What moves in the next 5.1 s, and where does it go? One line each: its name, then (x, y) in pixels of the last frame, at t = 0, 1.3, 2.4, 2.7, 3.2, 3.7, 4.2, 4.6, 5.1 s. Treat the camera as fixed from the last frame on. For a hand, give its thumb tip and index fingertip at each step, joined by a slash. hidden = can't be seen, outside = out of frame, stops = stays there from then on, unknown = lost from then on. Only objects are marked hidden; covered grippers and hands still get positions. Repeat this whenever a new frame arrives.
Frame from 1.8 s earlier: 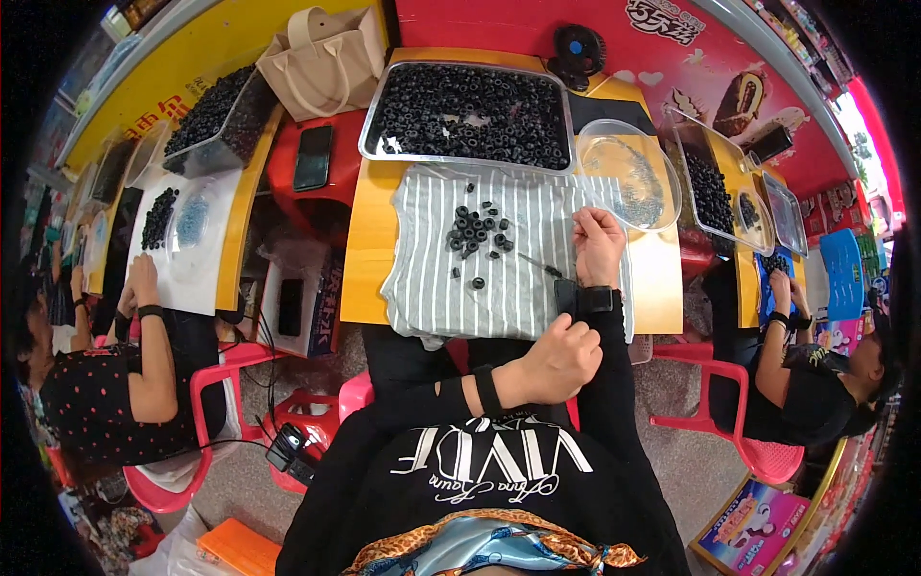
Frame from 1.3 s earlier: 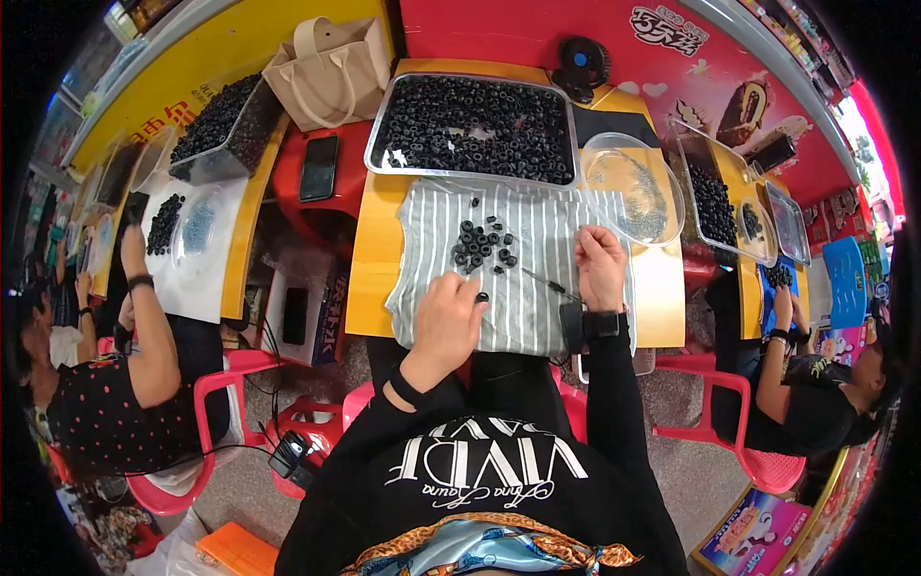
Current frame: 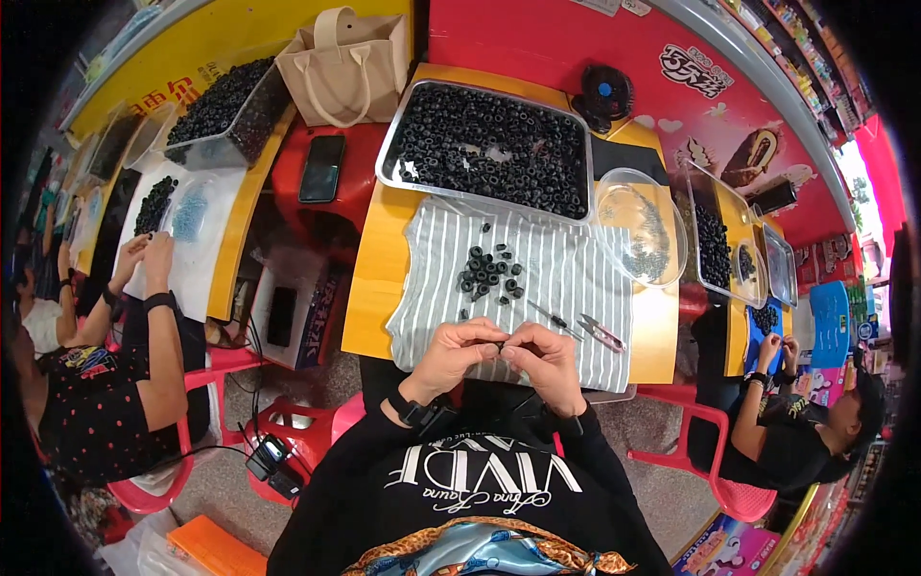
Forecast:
left hand: (495, 349)/(505, 335) (487, 337)/(497, 325) (504, 338)/(513, 326) (502, 340)/(511, 326) (505, 343)/(514, 332) (504, 343)/(514, 333) (503, 346)/(518, 332) (489, 339)/(509, 330) (488, 330)/(506, 329)
right hand: (505, 349)/(506, 349) (518, 321)/(516, 313) (531, 340)/(528, 334) (525, 341)/(522, 338) (516, 349)/(517, 343) (514, 352)/(519, 345) (508, 350)/(517, 348) (512, 350)/(520, 345) (557, 331)/(558, 323)

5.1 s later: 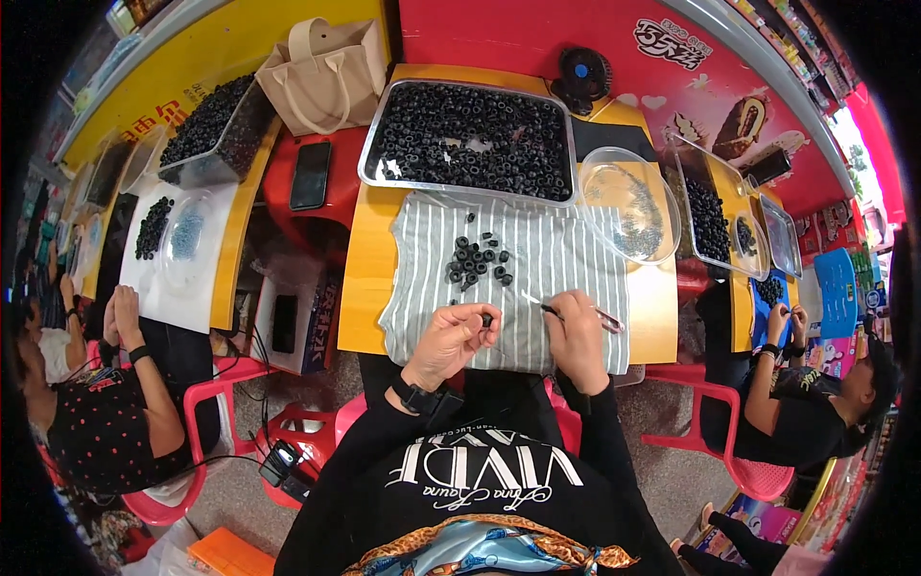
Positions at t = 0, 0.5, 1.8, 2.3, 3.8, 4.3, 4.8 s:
needle tool with black grip: (548, 308) (523, 341) (506, 329) hidden (549, 279) stops
left hand: (479, 318)/(499, 317) (479, 317)/(497, 311) (485, 321)/(497, 309) (497, 327)/(503, 313) (518, 344)/(522, 319) (553, 373)/(556, 353) (457, 328)/(457, 312)
right hand: (552, 316)/(552, 307) (521, 349)/(519, 337) (526, 355)/(517, 330) (518, 356)/(512, 333) (511, 341)/(510, 329) (503, 356)/(502, 346) (647, 280)/(648, 271)

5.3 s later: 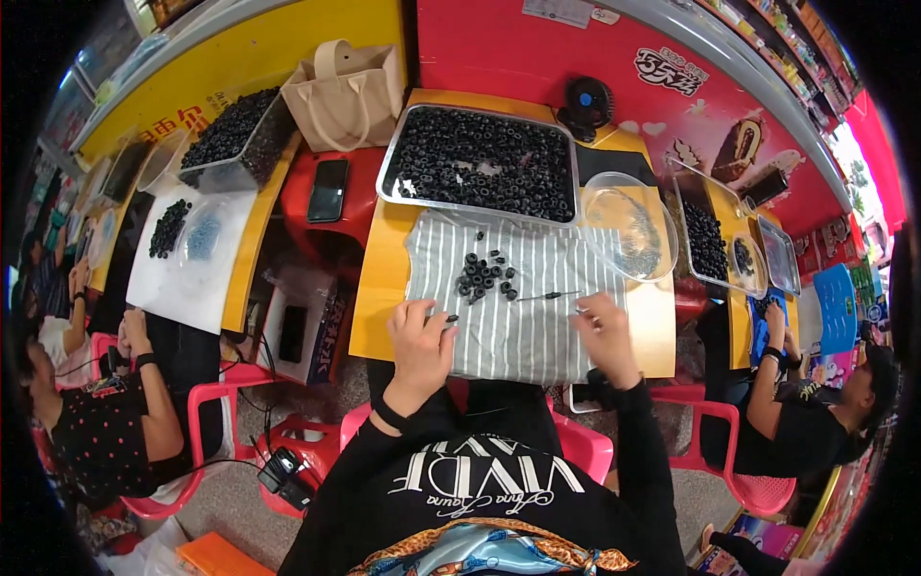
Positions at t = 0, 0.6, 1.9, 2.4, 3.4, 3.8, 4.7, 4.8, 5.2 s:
black ring-shaped plastic bead: hidden hidden (488, 334) (495, 337) (492, 333) (492, 333) (472, 320) (474, 320) (484, 328)
small black plastic plug: (452, 318) (452, 318) (452, 318) (452, 318) (452, 318) (452, 318) (489, 315) (494, 313) (496, 328)
left hand: (451, 330)/(448, 317) (473, 325)/(471, 313) (486, 342)/(487, 317) (491, 342)/(495, 331) (487, 338)/(497, 325) (486, 338)/(494, 320) (466, 324)/(474, 310) (468, 325)/(476, 311) (477, 332)/(484, 317)
right hand: (577, 317)/(581, 304) (485, 306)/(483, 301) (495, 332)/(490, 335) (538, 277)/(541, 268) (538, 294)/(538, 289) (505, 335)/(505, 331) (497, 321)/(499, 314) (499, 322)/(502, 314) (503, 340)/(504, 332)

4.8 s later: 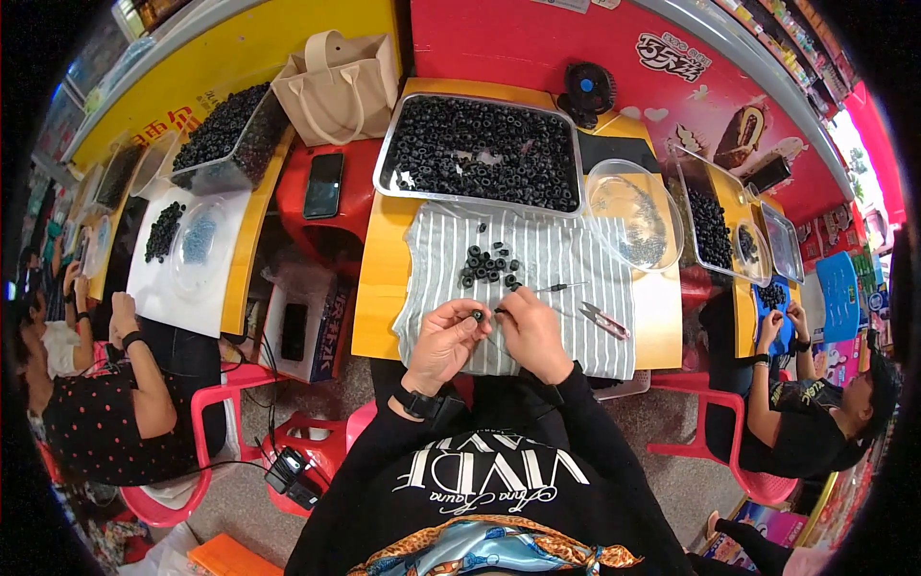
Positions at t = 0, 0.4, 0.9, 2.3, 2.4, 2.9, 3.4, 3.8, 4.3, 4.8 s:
black ring-shaped plastic bead: (476, 315) (486, 323) (493, 330) (491, 332) (486, 327) (476, 322) (489, 324) (528, 315) stops
small black plastic plug: (498, 311) (502, 329) (499, 331) hidden hidden hidden hidden hidden hidden (471, 312)
left hand: (470, 320)/(478, 306) (480, 327)/(487, 312) (488, 335)/(496, 321) (483, 335)/(500, 326) (480, 329)/(497, 323) (470, 319)/(486, 321) (475, 318)/(490, 290) (477, 315)/(495, 295) (467, 312)/(493, 302) (449, 310)/(466, 306)
right hand: (502, 315)/(504, 307) (506, 335)/(507, 327) (498, 341)/(501, 333) (486, 344)/(512, 340) (487, 347)/(515, 342) (498, 343)/(518, 344) (491, 336)/(487, 314) (524, 323)/(524, 311) (518, 321)/(522, 311) (525, 314)/(528, 303)

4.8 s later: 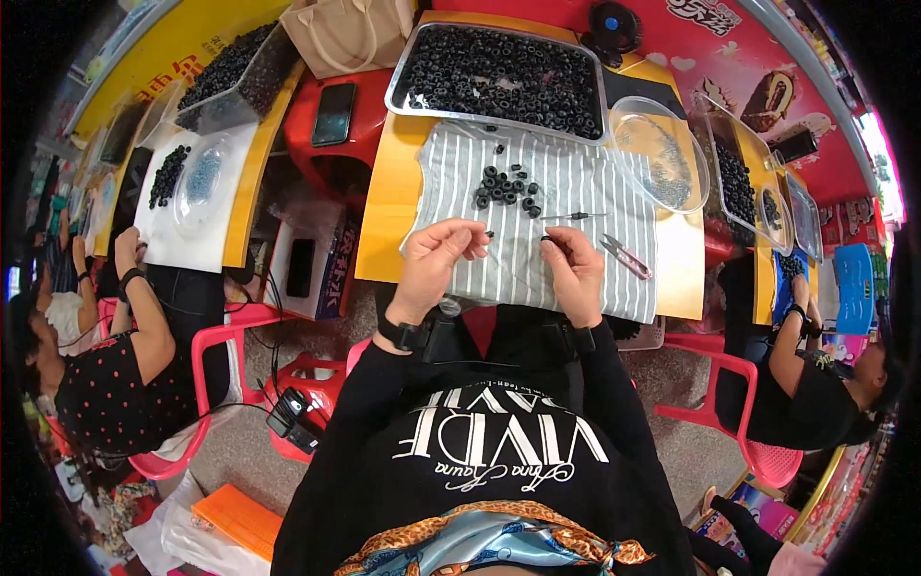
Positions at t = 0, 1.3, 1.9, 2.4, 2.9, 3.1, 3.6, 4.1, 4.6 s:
black ring-shaped plastic bead: (545, 239) hidden hidden (504, 254) hidden hidden hidden hidden hidden
left hand: (465, 231)/(483, 228) (528, 283)/(540, 264) (527, 275)/(530, 262) (507, 262)/(516, 248) (508, 289)/(515, 277) (496, 271)/(509, 261) (509, 275)/(520, 251) (576, 311)/(591, 316) (627, 373)/(617, 379)
right hand: (545, 244)/(548, 232) (538, 266)/(539, 238) (560, 216)/(556, 209) (545, 236)/(547, 233) (520, 288)/(517, 280) (510, 283)/(504, 270) (515, 286)/(505, 264) (485, 352)/(469, 335) (459, 399)/(449, 380)

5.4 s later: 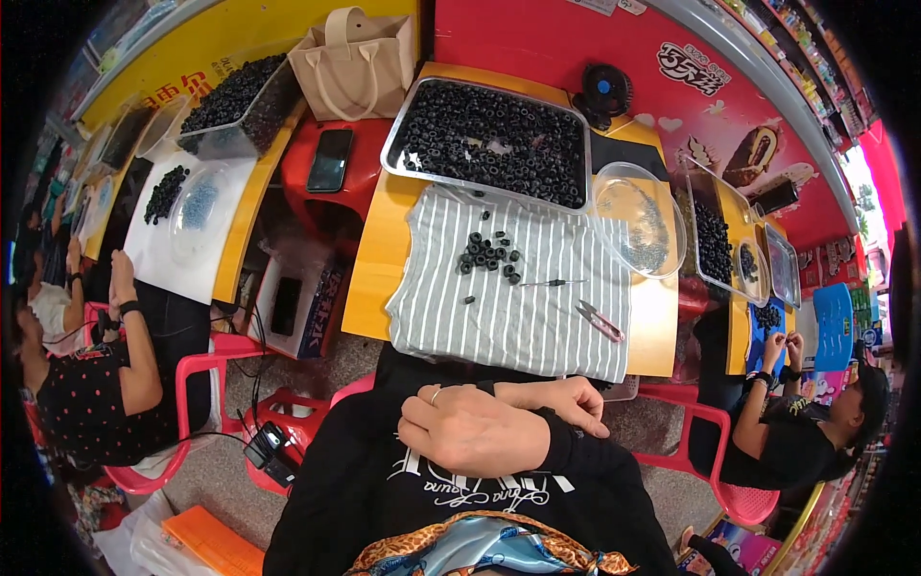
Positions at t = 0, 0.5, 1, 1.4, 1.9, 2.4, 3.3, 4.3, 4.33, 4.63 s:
black ring-shaped plastic bead: hidden hidden hidden hidden hidden (505, 369) (448, 336) (449, 323) stops
small black plastic plug: (469, 300) (469, 300) (469, 300) (469, 300) (469, 300) (469, 300) (469, 300) (471, 300) (470, 301) (488, 302)
left hand: (602, 434)/(593, 436) (600, 439)/(595, 437) (606, 439)/(597, 439) (602, 441)/(592, 438) (593, 403)/(587, 405) (494, 361)/(515, 352) (444, 338)/(453, 333) (441, 325)/(453, 312) stops
right hand: (436, 448)/(428, 431) (437, 443)/(430, 428) (437, 440)/(430, 426) (438, 441)/(429, 426) (464, 426)/(458, 411) (513, 376)/(510, 361) (531, 337)/(529, 330) (483, 316)/(483, 311) (481, 312)/(481, 307) (490, 310)/(490, 306)

